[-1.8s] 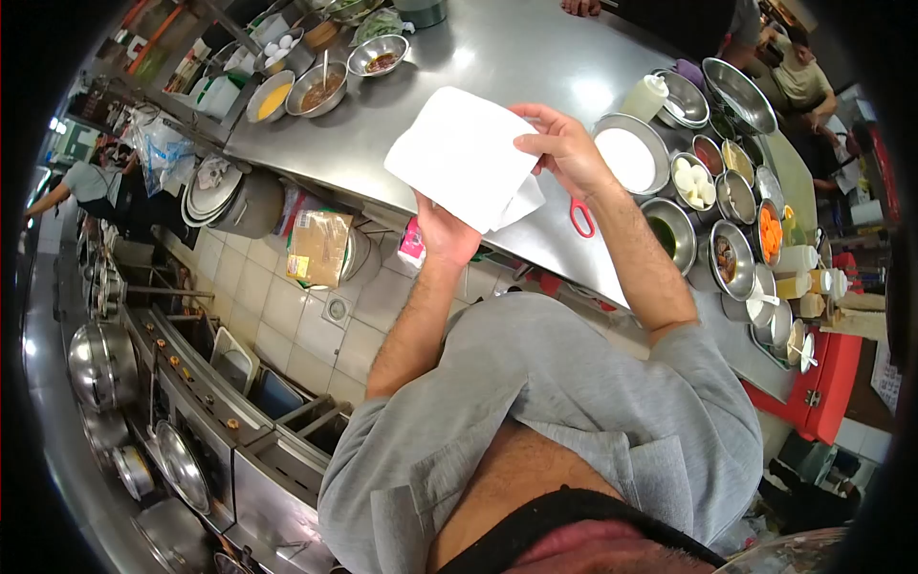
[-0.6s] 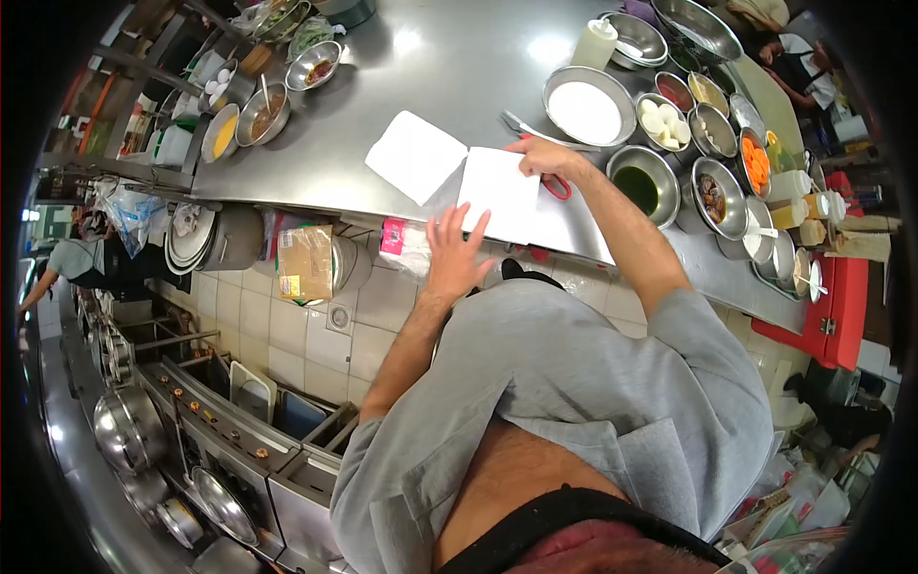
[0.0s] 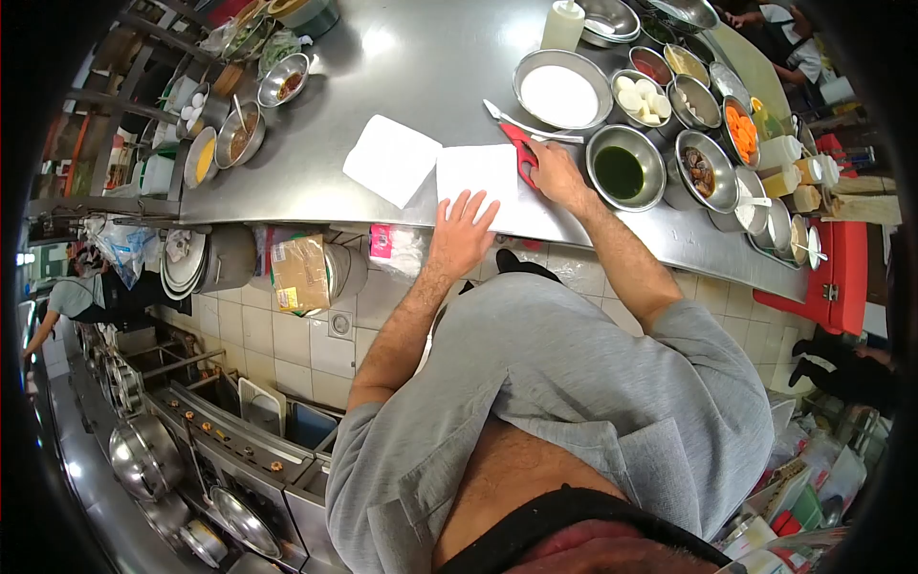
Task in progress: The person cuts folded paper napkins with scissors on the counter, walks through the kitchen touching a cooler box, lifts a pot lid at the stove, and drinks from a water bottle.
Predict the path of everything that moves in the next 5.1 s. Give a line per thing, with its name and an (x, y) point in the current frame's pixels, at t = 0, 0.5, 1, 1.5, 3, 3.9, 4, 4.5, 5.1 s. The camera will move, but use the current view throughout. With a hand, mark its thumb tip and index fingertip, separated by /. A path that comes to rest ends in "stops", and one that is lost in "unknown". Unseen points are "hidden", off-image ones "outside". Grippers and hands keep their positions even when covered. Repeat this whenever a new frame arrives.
stack of white paper napkins: (478, 182) (479, 166) (478, 149) (477, 149) (499, 158) (499, 158) (499, 158) (496, 159) (486, 160)
red-handled scissors: (521, 148) (548, 175) (555, 208) (549, 202) (576, 204) (573, 195) (569, 189) (578, 210) (572, 238)
left hand: (490, 230)/(496, 200) (508, 206)/(515, 176) (511, 176)/(510, 146) (511, 181)/(512, 152) (722, 440)/(692, 431) (767, 159)/(856, 305) unknown
right hand: (534, 164)/(532, 137) (538, 175)/(542, 185) (554, 198)/(544, 223) (542, 192)/(538, 220) (545, 209)/(556, 222) (546, 208)/(555, 222) (543, 207)/(553, 217) (546, 210)/(552, 223) (535, 213)/(540, 226)

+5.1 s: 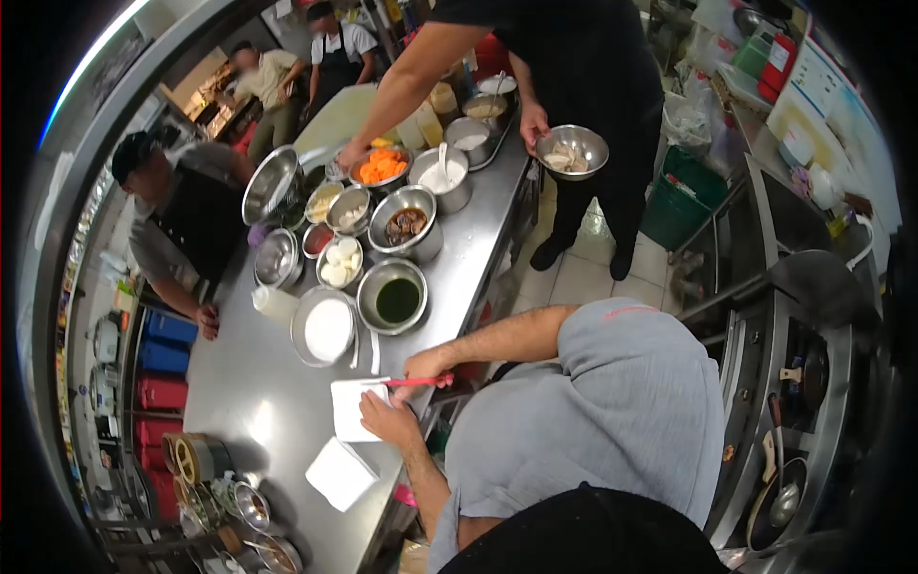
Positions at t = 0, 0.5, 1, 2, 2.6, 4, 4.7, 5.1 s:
stack of white paper napkins: (360, 408) (357, 409) (357, 411) (386, 414) (387, 414) (403, 406) (389, 421) (362, 439)
red-handled scissors: (410, 382) (410, 379) (407, 382) (409, 381) (403, 378) (396, 369) (375, 376) (360, 373)
left hand: (392, 389)/(368, 389) (385, 397)/(367, 389) (387, 400)/(369, 391) (344, 402)/(331, 395) (352, 404)/(328, 392) (360, 402)/(332, 392) (356, 424)/(337, 416) (319, 448)/(315, 438)
right hand: (400, 393)/(419, 386) (393, 395)/(413, 387) (389, 399)/(409, 387) (402, 402)/(410, 381) (394, 399)/(395, 380) (390, 394)/(387, 386) (385, 391)/(372, 381) (333, 427)/(304, 414)

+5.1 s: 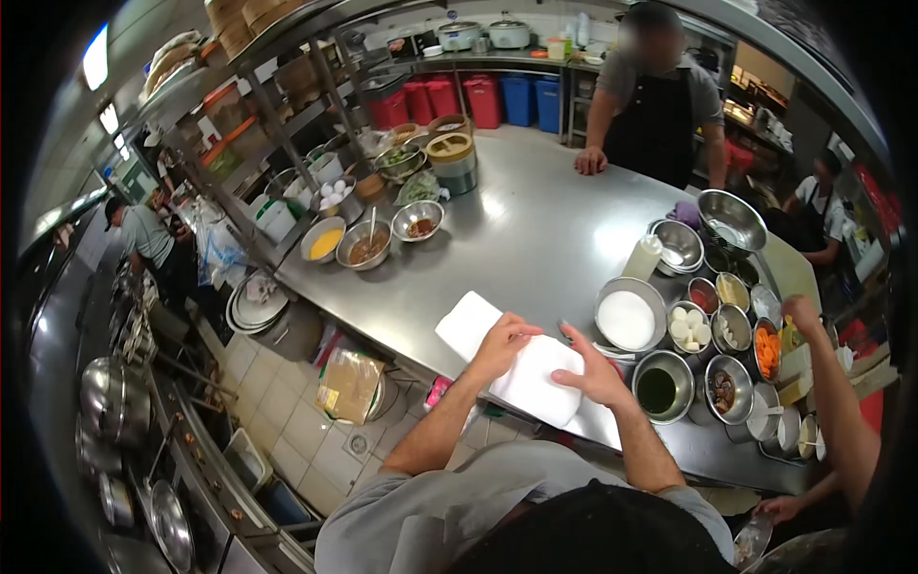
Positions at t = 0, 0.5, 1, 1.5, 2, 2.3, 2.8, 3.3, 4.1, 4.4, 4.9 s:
stack of white paper napkins: (468, 324) (468, 324) (480, 327) (476, 331) (473, 339) (481, 355) (508, 362) (516, 365) (511, 355) stops
red-handled scissors: (568, 342) (568, 342) (568, 342) (568, 342) (568, 342) (568, 342) (568, 342) (611, 369) (577, 377) (577, 373) (586, 386)
left hand: (528, 336)/(539, 332) (472, 322)/(472, 314) (489, 350)/(479, 336) (451, 338)/(436, 331) (463, 353)/(438, 338) (476, 373)/(469, 373) (520, 413)/(519, 370) (520, 398)/(532, 371) (530, 389)/(538, 364) (545, 388)/(553, 363) (586, 368)/(582, 369)
right hand: (563, 363)/(567, 324) (720, 58)/(704, 53) (707, 192)/(708, 187) (500, 306)/(496, 296) (502, 325)/(502, 302) (506, 377)/(514, 376) (526, 362)/(536, 354) (596, 390)/(599, 374) (567, 375)/(568, 384) (565, 371)/(568, 382) (564, 384)/(578, 387)

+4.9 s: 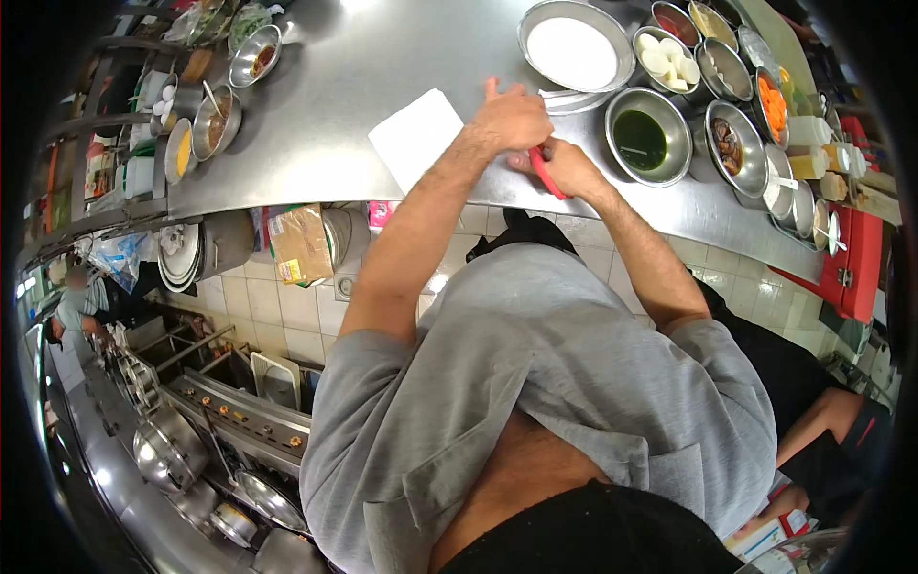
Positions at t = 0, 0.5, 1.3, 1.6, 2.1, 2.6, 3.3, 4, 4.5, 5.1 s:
stack of white paper napkins: (419, 138) (429, 143) (423, 142) (422, 142) (425, 140) (424, 141) (425, 143) (429, 145) (435, 151) (458, 170)
red-handled scissors: (542, 168) (541, 184) (528, 208) (528, 210) (515, 207) (511, 200) (504, 201) (507, 198) (506, 197) (513, 188)
left hand: (534, 127)/(529, 127) (470, 203)/(451, 136) (477, 201)/(458, 146) (464, 177)/(458, 141) (473, 164)/(468, 137) (473, 166)/(471, 142) (473, 171)/(474, 150) (478, 173)/(472, 142) (478, 178)/(475, 148) (454, 134)/(439, 97)
right hand: (510, 158)/(533, 152) (532, 176)/(531, 189) (529, 187)/(522, 218) (531, 189)/(519, 219) (514, 202)/(504, 212) (503, 193)/(498, 205) (486, 199)/(495, 208) (485, 196)/(501, 198) (484, 197)/(503, 195) (496, 202)/(517, 191)

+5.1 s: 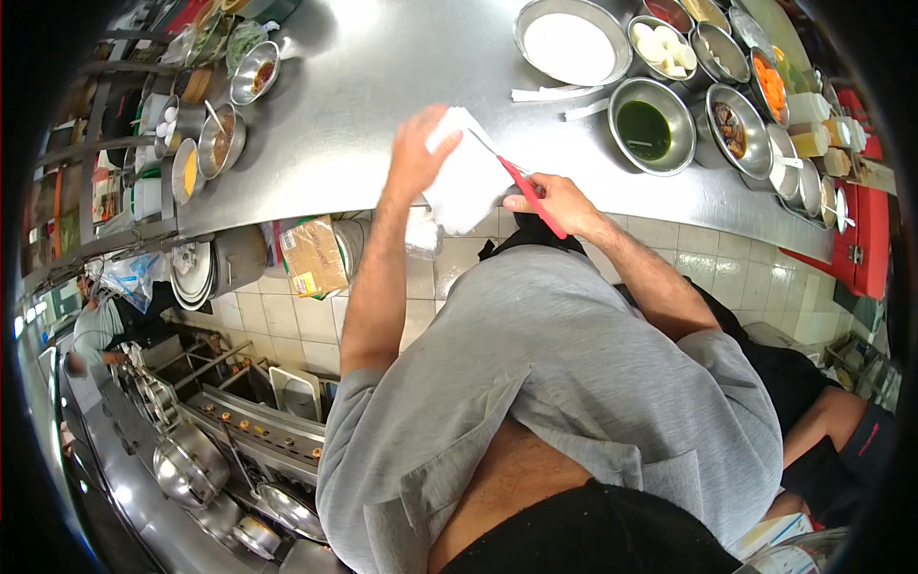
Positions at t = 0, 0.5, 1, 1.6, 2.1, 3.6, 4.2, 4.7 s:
stack of white paper napkins: (466, 172) (471, 173) (473, 186) (491, 187) (496, 182) (406, 149) (380, 161) (391, 164)
red-handled scissors: (522, 187) (539, 182) (537, 180) (541, 177) (540, 164) (532, 92) stops
left hand: (460, 137)/(441, 101) (471, 137)/(456, 87) (471, 145)/(454, 94) (489, 140)/(465, 96) (492, 134)/(493, 136) (428, 193)/(381, 155) (409, 165)/(411, 172) (398, 159)/(407, 157)
right hand: (506, 201)/(526, 189) (529, 209)/(548, 182) (528, 209)/(542, 183) (526, 192)/(537, 180) (519, 172)/(529, 166) (415, 142)/(407, 119) (411, 187)/(397, 142) (429, 160)/(417, 140)

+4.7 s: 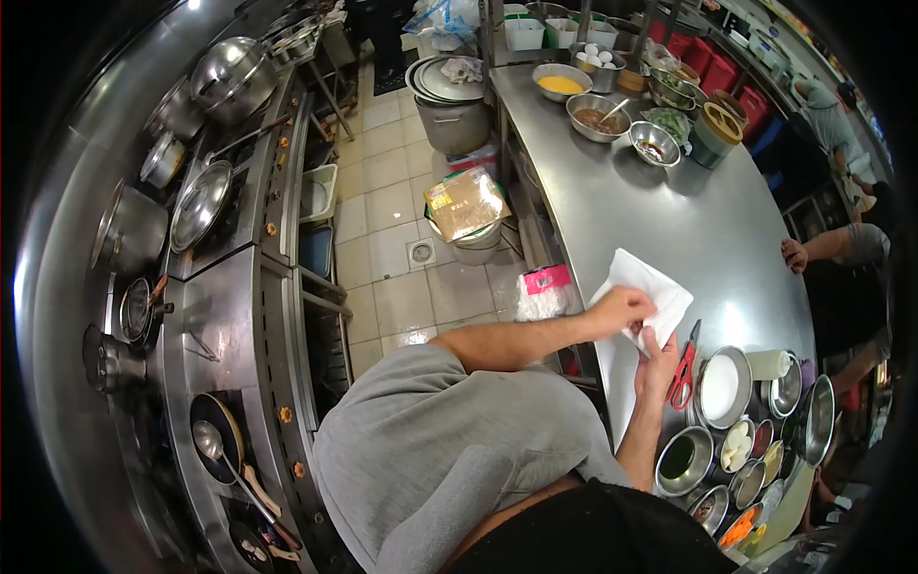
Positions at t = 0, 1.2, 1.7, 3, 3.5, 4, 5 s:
stack of white paper napkins: (641, 298) (662, 320) (660, 326) hidden hidden hidden hidden
red-handled scissors: (684, 372) (684, 372) (684, 372) (684, 372) (684, 372) (684, 372) (656, 342)
thin white napkin strips: (700, 387) (700, 387) (700, 387) (700, 387) (700, 387) (700, 387) (692, 369)
left hand: (651, 306)/(650, 310) (651, 297)/(654, 306) (651, 306)/(654, 309) (652, 326)/(657, 323) unknown
right hand: (649, 325)/(656, 312) (668, 341)/(670, 333) (661, 343)/(665, 332) unknown

